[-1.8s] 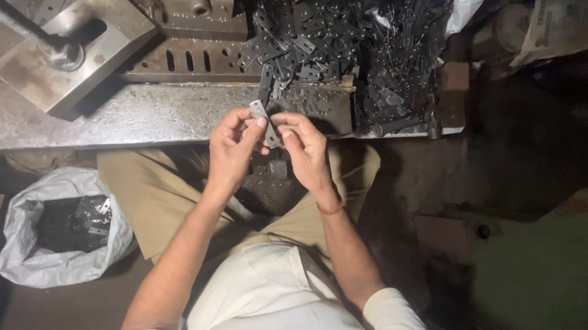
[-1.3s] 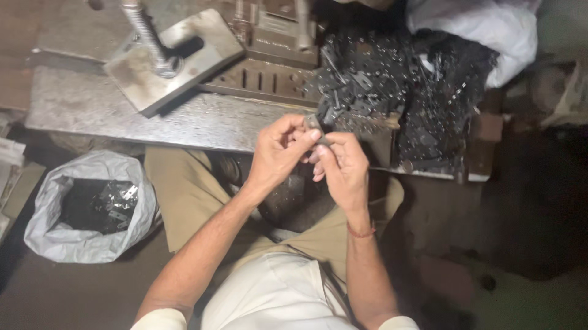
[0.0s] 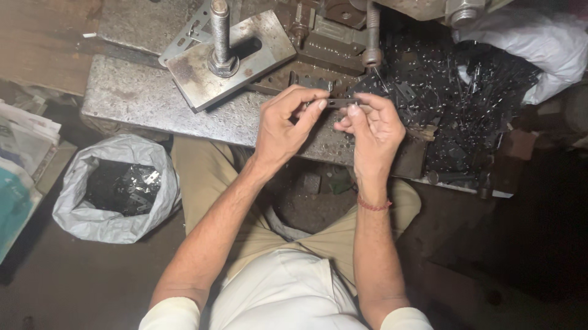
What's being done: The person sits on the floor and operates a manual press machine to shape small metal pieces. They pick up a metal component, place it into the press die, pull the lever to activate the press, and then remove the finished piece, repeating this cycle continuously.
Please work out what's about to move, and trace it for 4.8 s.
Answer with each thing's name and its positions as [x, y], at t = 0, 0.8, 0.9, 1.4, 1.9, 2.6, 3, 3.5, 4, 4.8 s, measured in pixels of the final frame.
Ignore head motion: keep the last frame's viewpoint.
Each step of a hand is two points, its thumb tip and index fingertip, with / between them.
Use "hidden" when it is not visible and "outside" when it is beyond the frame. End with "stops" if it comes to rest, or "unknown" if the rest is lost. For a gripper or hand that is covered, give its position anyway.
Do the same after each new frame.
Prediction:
small flat metal plate with holes: [313, 84] [313, 84] [313, 84] [313, 84] [313, 84] [351, 112] [320, 147] [115, 189] hidden hidden
small flat metal plate with holes: [338, 103] [339, 32] [337, 32] [333, 33] [310, 72] stops
small flat metal plate with holes: hidden hidden hidden hidden hidden hidden hidden [363, 133] [306, 169] [402, 18]
left hand: [322, 105]/[323, 94] [309, 97]/[301, 71] [309, 97]/[301, 71] [309, 98]/[302, 72] [315, 101]/[315, 76] [335, 114]/[342, 103] [316, 139]/[307, 117] [113, 191]/[88, 184] [300, 167]/[298, 146] [303, 93]/[297, 69]
right hand: [354, 108]/[357, 97] [362, 40]/[370, 45] [358, 38]/[364, 43] [345, 31]/[350, 39] [368, 103]/[375, 105] [358, 180]/[362, 178] [373, 132]/[394, 107] [370, 125]/[386, 110] [316, 167]/[332, 157] [396, 26]/[406, 13]

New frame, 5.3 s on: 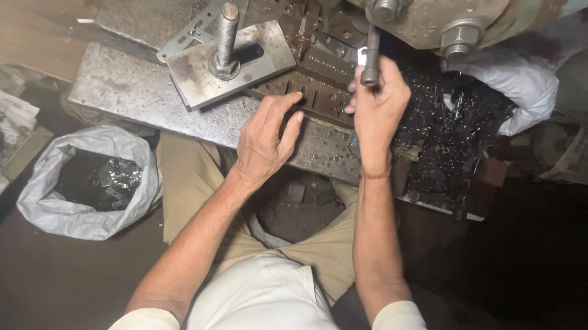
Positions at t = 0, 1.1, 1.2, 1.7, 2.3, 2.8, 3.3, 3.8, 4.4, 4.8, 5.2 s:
small flat metal plate with holes: [335, 47] [335, 47] [335, 47] [335, 47] [335, 47] [315, 122] [303, 132] [107, 182] hidden hidden hidden
small flat metal plate with holes: [362, 58] [342, 59] [339, 51] [339, 46] [334, 48] stops
small flat metal plate with holes: hidden hidden hidden hidden hidden hidden [363, 106] [387, 127] [310, 205] [300, 189] [375, 92]
left hand: [300, 117]/[296, 96] [307, 124]/[302, 100] [304, 123]/[302, 101] [303, 122]/[300, 97] [306, 124]/[311, 98] [319, 140]/[325, 133] [304, 148]/[309, 141] [111, 190]/[105, 185] [265, 202]/[271, 186] [294, 188]/[297, 177] [297, 120]/[291, 90]
right hand: [366, 82]/[376, 51] [361, 74]/[371, 74] [358, 62]/[367, 67] [347, 52]/[361, 54] [368, 109]/[381, 110] [373, 154]/[384, 146] [353, 120]/[347, 105] [384, 126]/[385, 126] [327, 213]/[336, 216] [303, 202]/[304, 186] [370, 114]/[379, 97]

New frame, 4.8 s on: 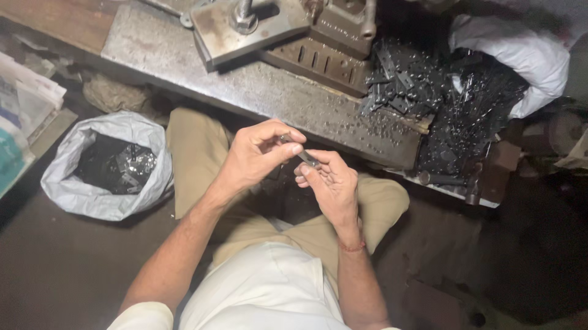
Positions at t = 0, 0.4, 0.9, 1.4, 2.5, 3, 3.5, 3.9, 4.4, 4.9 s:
small flat metal plate with holes: [334, 17] [334, 17] [334, 17] [334, 17] [310, 86] [305, 89] stops
small flat metal plate with holes: [301, 153] [374, 53] [381, 46] [343, 28] [317, 93] [348, 44] [339, 15] [336, 13] stops
left hand: [295, 149]/[299, 140] [298, 80]/[292, 48] [288, 71]/[282, 44] [286, 74]/[282, 52] [303, 94]/[305, 81] [299, 87]/[294, 51] [293, 82]/[289, 51] stops
right hand: [305, 169]/[306, 154] [369, 79]/[378, 62] [378, 45]/[383, 22] [357, 43]/[363, 45] [328, 104]/[329, 93] [365, 64]/[379, 57] [361, 30]/[370, 35] [357, 20]/[362, 24] [345, 18]/[362, 27] [344, 20]/[366, 30]

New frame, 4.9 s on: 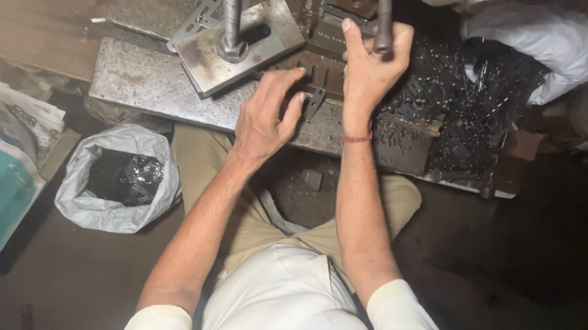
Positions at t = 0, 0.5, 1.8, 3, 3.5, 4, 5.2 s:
small flat metal plate with holes: hidden hidden [418, 157] [402, 21] [404, 28] [362, 14] [348, 8]
left hand: [300, 97]/[298, 71] [322, 115]/[325, 90] [268, 176]/[266, 155] [309, 88]/[305, 67] [303, 88]/[299, 64] [308, 76]/[302, 48] [315, 80]/[313, 52]
right hand: [352, 23]/[377, 33] [382, 126]/[390, 123] [407, 145]/[421, 142] [392, 30]/[397, 11] [393, 64]/[402, 51] [369, 31]/[378, 43] [366, 19]/[377, 26]

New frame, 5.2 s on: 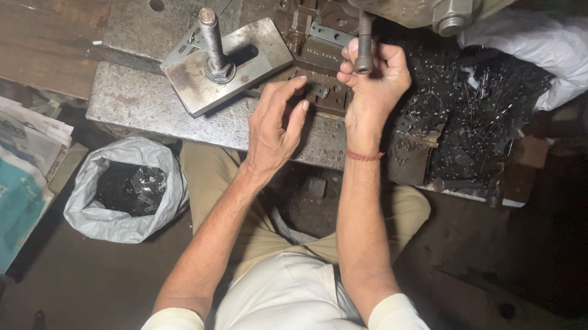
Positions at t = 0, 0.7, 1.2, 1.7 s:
small flat metal plate with holes: [317, 91] [317, 91] [317, 91] [340, 113]
left hand: [305, 104]/[300, 79] [302, 105]/[300, 79] [300, 101]/[299, 81] [323, 123]/[340, 109]
right hand: [354, 41]/[366, 47] [343, 35]/[357, 45] [351, 100]/[365, 101] [348, 201]/[352, 196]

